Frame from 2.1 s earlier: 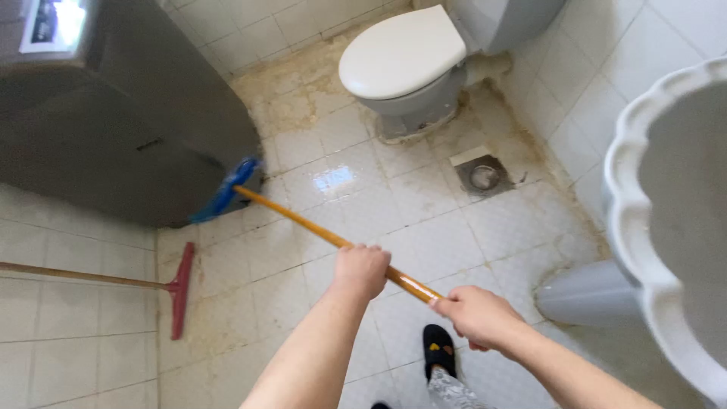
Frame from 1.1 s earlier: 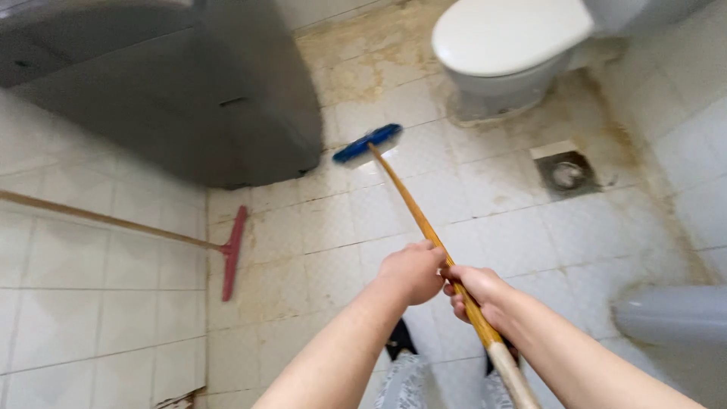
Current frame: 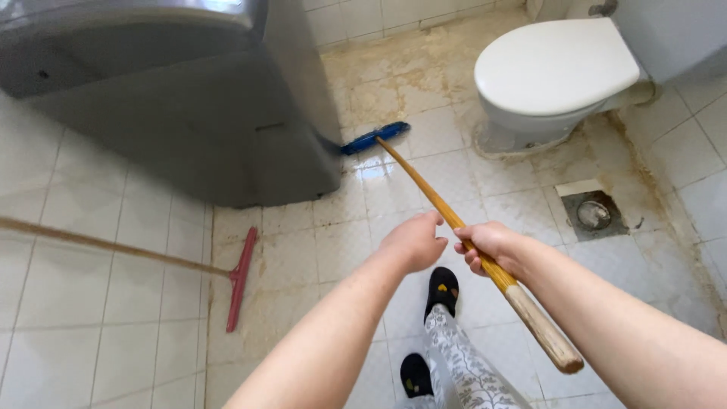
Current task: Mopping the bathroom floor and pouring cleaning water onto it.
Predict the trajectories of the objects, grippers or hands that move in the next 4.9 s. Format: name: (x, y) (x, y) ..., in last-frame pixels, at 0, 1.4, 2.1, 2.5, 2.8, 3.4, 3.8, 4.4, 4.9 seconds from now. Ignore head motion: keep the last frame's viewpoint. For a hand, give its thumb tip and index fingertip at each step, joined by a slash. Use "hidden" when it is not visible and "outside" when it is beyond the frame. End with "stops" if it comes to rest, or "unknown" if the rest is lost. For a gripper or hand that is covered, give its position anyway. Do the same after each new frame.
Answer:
blue broom with wooden handle: (437, 202) (362, 39) (355, 21) (344, 8) (341, 3) (335, 10) (335, 22) (372, 12) (393, 0)
left hand: (443, 241)/(438, 222) (374, 76)/(384, 69) (378, 57)/(387, 54) (387, 28)/(388, 27) (383, 21)/(387, 20) (362, 32)/(367, 27) (368, 52)/(362, 46) (428, 29)/(419, 33) (443, 15)/(436, 22)
right hand: (457, 231)/(460, 241) (378, 72)/(378, 75) (379, 55)/(384, 58) (387, 3)/(414, 11) outside (368, 12)/(389, 11) outside/(395, 2) outside outside

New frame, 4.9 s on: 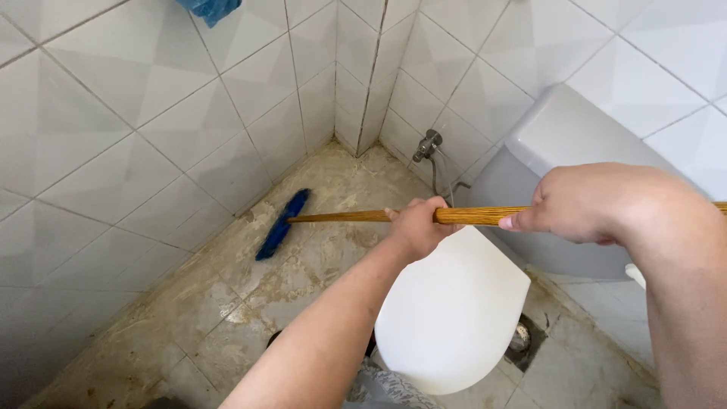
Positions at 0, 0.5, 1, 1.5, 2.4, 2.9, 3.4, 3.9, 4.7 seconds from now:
blue broom with wooden handle: (381, 216) (325, 231) (303, 227) (309, 196) (341, 158) (354, 205) (421, 305) (443, 337) (491, 334)
left hand: (462, 223)/(446, 223) (387, 249)/(382, 239) (361, 246)/(354, 238) (377, 212)/(369, 209) (396, 201)/(386, 196) (375, 281)/(373, 265) (402, 398)/(408, 375) outside/(429, 403) (438, 368)/(448, 366)
right hand: (505, 226)/(568, 242) (419, 262)/(458, 273) (394, 262)/(432, 262) (413, 209)/(449, 216) (425, 203)/(447, 213) (394, 300)/(411, 327) outside outside outside

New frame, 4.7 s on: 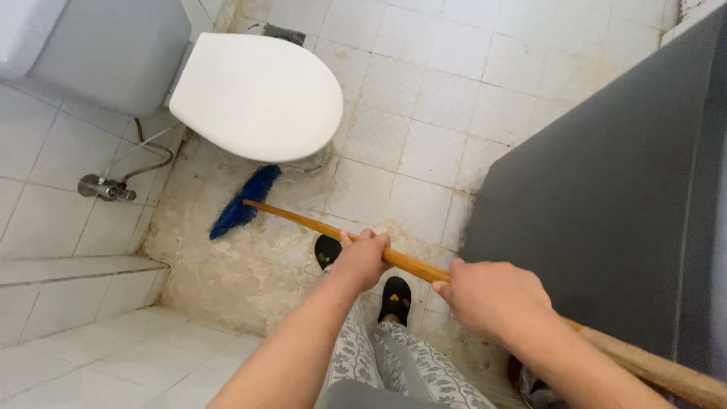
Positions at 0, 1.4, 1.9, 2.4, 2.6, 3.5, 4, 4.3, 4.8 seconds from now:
blue broom with wooden handle: (335, 232) (349, 168) (369, 208) (313, 207) (309, 187) (354, 181) (432, 243) (471, 275) (510, 273)
left hand: (390, 264)/(386, 251) (404, 205)/(389, 190) (435, 209)/(417, 208) (368, 225)/(355, 217) (358, 217)/(348, 204) (389, 223)/(383, 201) (495, 289)/(474, 262) (529, 323)/(516, 301) (502, 307)/(512, 293)
right hand: (435, 287)/(463, 295) (441, 201)/(460, 208) (515, 191)/(516, 183) (427, 223)/(427, 211) (415, 226)/(417, 208) (443, 270)/(446, 253) (592, 357)/(592, 328) outside outside/(584, 373)

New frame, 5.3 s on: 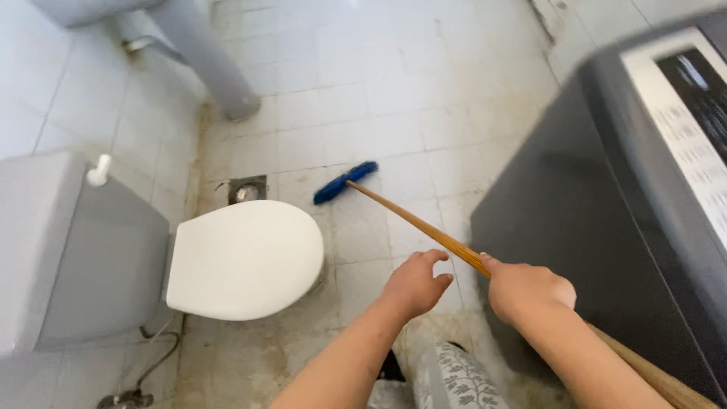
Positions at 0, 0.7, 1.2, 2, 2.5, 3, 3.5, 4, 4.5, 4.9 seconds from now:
blue broom with wooden handle: (426, 228) (408, 156) (360, 110) (322, 82) (322, 38) outside outside outside outside outside
left hand: (448, 277)/(442, 257) (415, 171)/(409, 162) (350, 108)/(345, 104) (339, 45)/(335, 48) outside outside outside outside outside outside
right hand: (512, 283)/(485, 253) (451, 152)/(436, 144) (397, 90)/(391, 82) (329, 12)/(348, 13) outside outside outside outside outside outside

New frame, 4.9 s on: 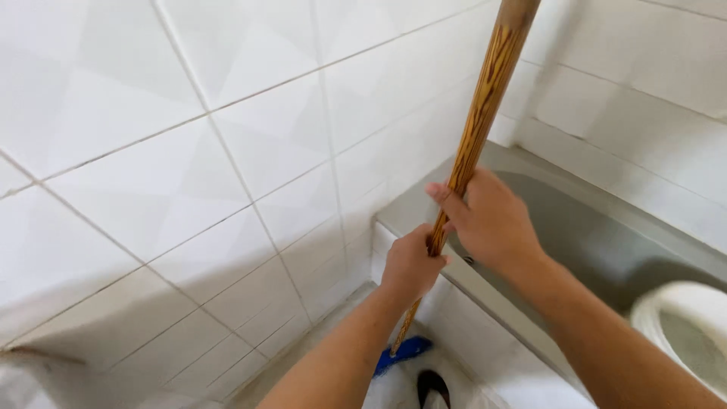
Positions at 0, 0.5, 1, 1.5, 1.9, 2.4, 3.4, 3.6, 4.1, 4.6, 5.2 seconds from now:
blue broom with wooden handle: (440, 233) (390, 181) (367, 178) (378, 174) (372, 185) stops
left hand: (449, 261)/(434, 247) (403, 188)/(391, 191) (378, 183)/(360, 181) (376, 199)/(363, 201) (353, 229)/(339, 231) (327, 327)/(309, 332) outside outside outside outside unknown
right hand: (431, 185)/(454, 201) (371, 117)/(389, 126) (353, 119)/(366, 123) (387, 170)/(398, 149) (389, 207)/(395, 208) (355, 293)/(355, 284) outside outside outside outside unknown

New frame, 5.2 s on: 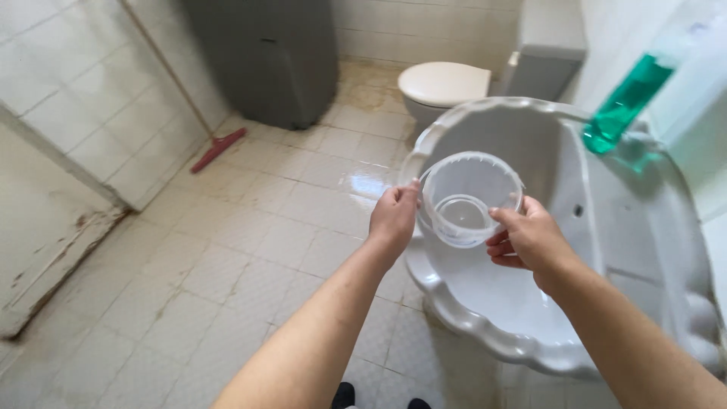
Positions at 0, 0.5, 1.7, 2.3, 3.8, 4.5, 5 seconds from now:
small clear plastic tub with label: (469, 199) (367, 218) outside outside hidden hidden hidden
left hand: (413, 181)/(416, 202) (341, 217)/(332, 223) outside unknown
right hand: (494, 210)/(498, 213) (392, 212)/(394, 203) outside unknown

